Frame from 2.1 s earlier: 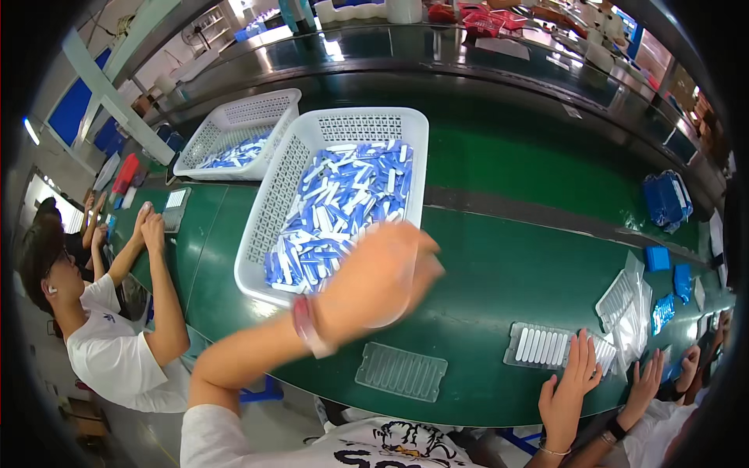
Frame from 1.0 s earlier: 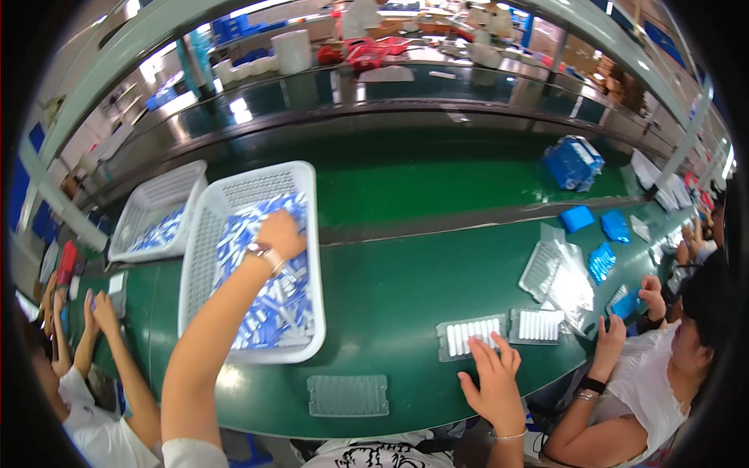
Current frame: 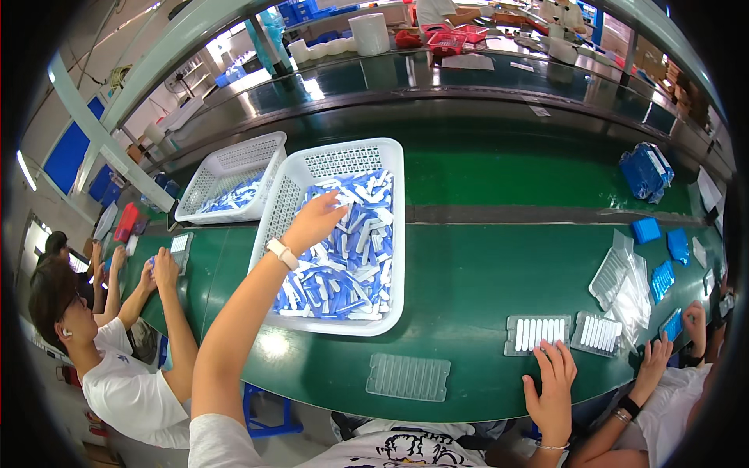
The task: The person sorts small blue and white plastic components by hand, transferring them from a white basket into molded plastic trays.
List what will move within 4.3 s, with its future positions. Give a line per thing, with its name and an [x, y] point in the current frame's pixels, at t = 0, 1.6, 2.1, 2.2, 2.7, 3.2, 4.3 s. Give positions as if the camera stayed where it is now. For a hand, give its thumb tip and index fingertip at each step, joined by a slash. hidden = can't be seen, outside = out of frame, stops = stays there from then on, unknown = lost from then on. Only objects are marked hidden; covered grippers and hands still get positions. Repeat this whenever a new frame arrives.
bunch of blue and white components: hidden [347, 290] [324, 261] [315, 254] [314, 250] [397, 356] [395, 370]
blue and white plastic component: hidden hidden hidden hidden hidden [415, 344] [451, 373]
left hand: [344, 209]/[340, 199] [356, 304]/[324, 282] [318, 271]/[317, 250] [314, 271]/[317, 253] [321, 236]/[338, 242] [405, 359]/[418, 367] [394, 369]/[400, 381]
right hand: [530, 381]/[537, 354] [534, 385]/[540, 362] [531, 385]/[539, 363] [533, 385]/[539, 364] [530, 384]/[536, 361] [429, 355]/[430, 333] [447, 401]/[451, 394]

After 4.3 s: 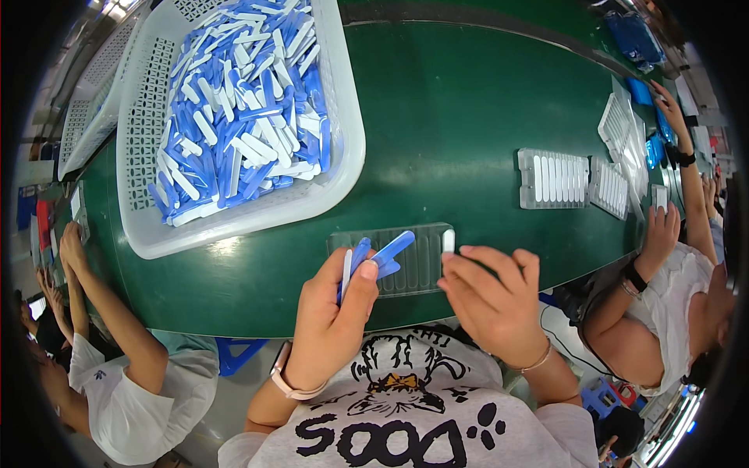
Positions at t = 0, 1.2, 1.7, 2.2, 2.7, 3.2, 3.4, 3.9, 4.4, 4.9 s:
bunch of blue and white components: [367, 260] [375, 292] [368, 281] [361, 273] [339, 258] [324, 261] [321, 256] [337, 260] [344, 269] [347, 269]
blue and white plastic component: [448, 245] [431, 260] stops
blue and white plastic component: hidden [422, 280] [418, 263] [418, 263] [418, 263] [434, 286] [431, 291] [425, 263] [419, 234] [411, 262]
blue and white plastic component: hidden hidden [434, 235] [425, 278] [389, 259] [375, 263] [371, 257] [385, 264] [391, 271] [394, 271]
left hand: [368, 262]/[379, 274] [382, 292]/[395, 302] [376, 285]/[388, 281] [371, 276]/[381, 276] [349, 261]/[361, 269] [331, 264]/[340, 278] [328, 258]/[338, 271] [343, 264]/[355, 272] [352, 274]/[359, 275] [353, 275]/[367, 272]
right hand: [452, 287]/[457, 278] [442, 277]/[444, 264] [434, 244]/[449, 234] [450, 284]/[453, 284] [443, 256]/[456, 211] [464, 298]/[464, 307] [458, 311]/[451, 324] [464, 251]/[442, 236] [438, 244]/[438, 204] [437, 272]/[431, 217]

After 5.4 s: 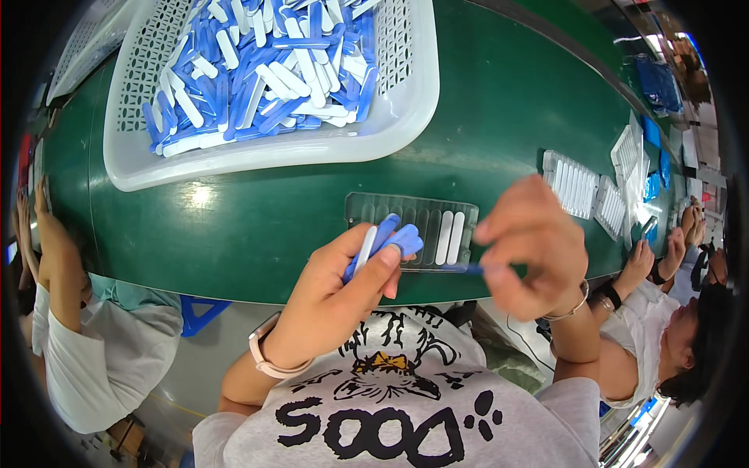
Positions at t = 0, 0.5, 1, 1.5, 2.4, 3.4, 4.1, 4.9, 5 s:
bunch of blue and white components: [382, 241] [372, 239] [363, 240] [355, 238] [330, 236] hidden [343, 242] [317, 239] [317, 239]
blue and white plastic component: [463, 269] [432, 238] stops
blue and white plastic component: hidden hidden hidden [401, 233] [401, 234] [397, 231] [411, 244] [401, 241] [399, 241]
blue and white plastic component: hidden hidden hidden hidden [365, 235] hidden [378, 244] [410, 218] [404, 219]
left hand: [394, 251]/[404, 261] [382, 246]/[393, 248] [384, 241]/[393, 246] [375, 236]/[381, 253] [350, 232]/[361, 244] unknown
right hand: [481, 264]/[490, 259] [445, 227]/[463, 214] [446, 230]/[459, 218] [420, 283]/[425, 264] [395, 290]/[419, 263] [398, 292]/[421, 240] [411, 279]/[427, 254] [419, 248]/[425, 246] [406, 262]/[413, 256]

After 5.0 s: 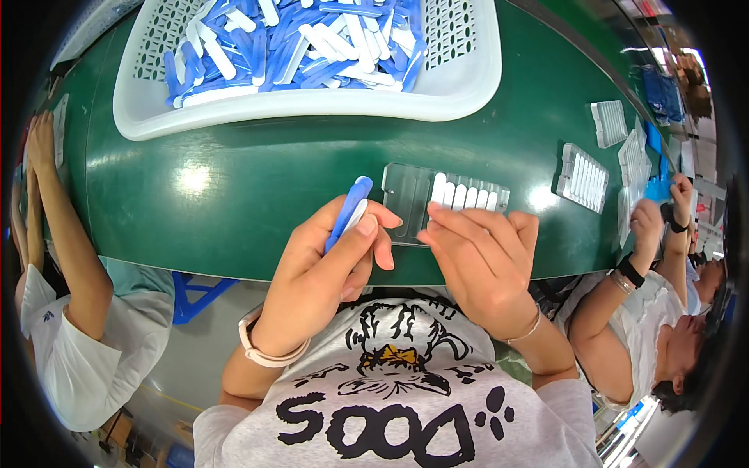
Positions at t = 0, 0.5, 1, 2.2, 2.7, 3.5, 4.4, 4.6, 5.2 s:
clear molded plastic tray: [445, 206] [445, 206] [445, 206] [445, 206] [445, 206] [445, 206] [455, 208] [504, 161] [578, 176]
bunch of blue and white components: [350, 211] [386, 248] [393, 227] [347, 191] [358, 204] [336, 201] [334, 201] [376, 193] [432, 202]
blue and white plastic component: [459, 199] [459, 199] [459, 199] [459, 199] [459, 199] [459, 199] [460, 210] [501, 160] [561, 175]
blue and white plastic component: [448, 199] [448, 199] [448, 199] [448, 199] [448, 199] [448, 199] [443, 209] [486, 159] [557, 174]
blue and white plastic component: [437, 197] [431, 210] [431, 210] [431, 210] [431, 210] [431, 210] [435, 206] [479, 157] [549, 173]
blue and white plastic component: hidden [391, 244] [425, 211] [437, 186] [418, 207] [419, 203] [415, 204] [461, 155] [542, 172]
blue and white plastic component: hidden hidden hidden [383, 190] [394, 207] [404, 203] [401, 201] [449, 154] [536, 170]
left hand: [367, 215]/[393, 221] [407, 255]/[414, 257] [392, 231]/[423, 250] [343, 188]/[368, 222] [355, 203]/[375, 238] [335, 200]/[358, 226] [331, 201]/[355, 225] [368, 193]/[390, 219] [436, 202]/[445, 219]
right hand: [436, 241]/[446, 233] [413, 249]/[434, 204] [459, 195]/[459, 188] [433, 224]/[454, 208] [405, 259]/[434, 230] [390, 273]/[416, 238] [461, 248]/[473, 154] [497, 202]/[509, 115] [617, 140]/[603, 98]

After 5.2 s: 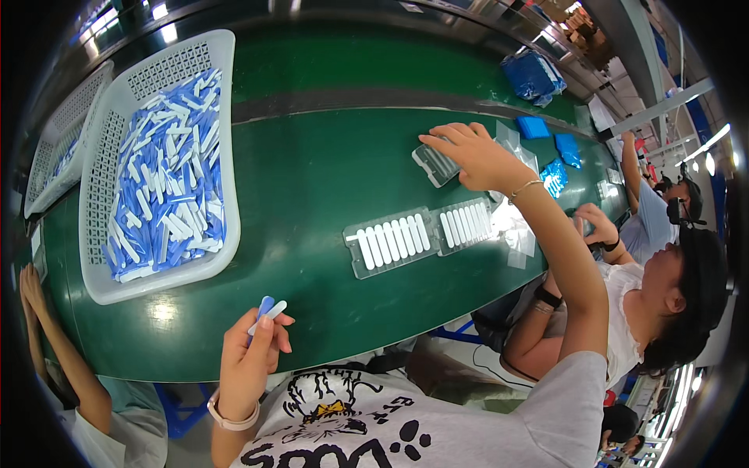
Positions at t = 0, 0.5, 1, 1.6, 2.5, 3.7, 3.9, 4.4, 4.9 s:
bunch of blue and white components: [267, 314] [253, 310] [239, 306] [211, 325] [341, 395] [337, 357] [321, 348] [285, 326] [245, 323]
clear molded plastic tray: [440, 160] [497, 176] [490, 174] [263, 305] [265, 298] stops
clear molded plastic tray: [440, 160] [497, 177] [491, 174] [260, 301] [280, 244] [344, 255] stops
small translucent plastic sheet: hidden hidden hidden [315, 332] [322, 350] [371, 315] [382, 289] [360, 300] [360, 300]
blue and white plastic component: hidden hidden hidden hidden hidden hidden hidden [345, 333] [319, 318]
right hand: [471, 164]/[433, 138] [518, 256]/[530, 244] [462, 242]/[449, 225] [308, 307]/[259, 271] [283, 287]/[267, 209] [392, 328]/[388, 302] [395, 303]/[396, 277] [355, 339]/[353, 330] [336, 317]/[334, 318]

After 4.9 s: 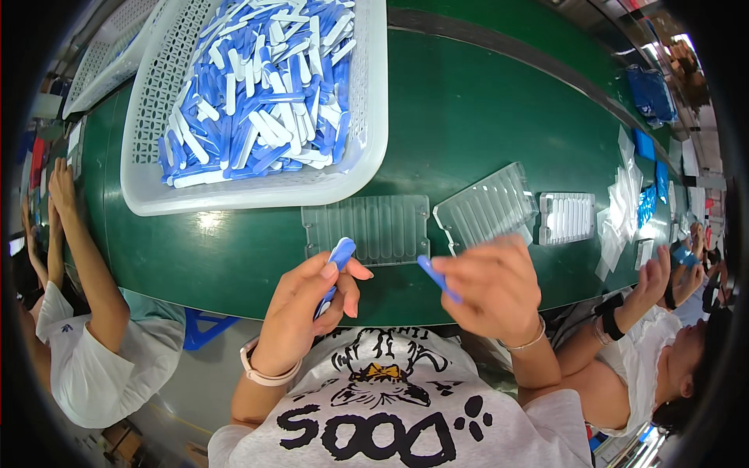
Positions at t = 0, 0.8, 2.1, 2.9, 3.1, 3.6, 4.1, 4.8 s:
bunch of blue and white components: [337, 262] [333, 263] [290, 257] [312, 234] [321, 240] [381, 268] [367, 235] [370, 260]
blue and white plastic component: [438, 278] [350, 203] [295, 184] [426, 258] [432, 256] [407, 294] [420, 237] [416, 250]
left hand: [329, 263]/[365, 274] [324, 274]/[357, 268] [283, 268]/[314, 258] [308, 245]/[338, 240] [312, 253]/[342, 247] [385, 276]/[408, 280] [364, 243]/[379, 271] [366, 269]/[394, 279]
right hand: [449, 279]/[455, 283] [426, 210]/[426, 202] [318, 195]/[331, 189] [448, 278]/[441, 271] [455, 275]/[456, 272] [425, 318]/[423, 318] [434, 267]/[441, 259] [420, 286]/[418, 243]

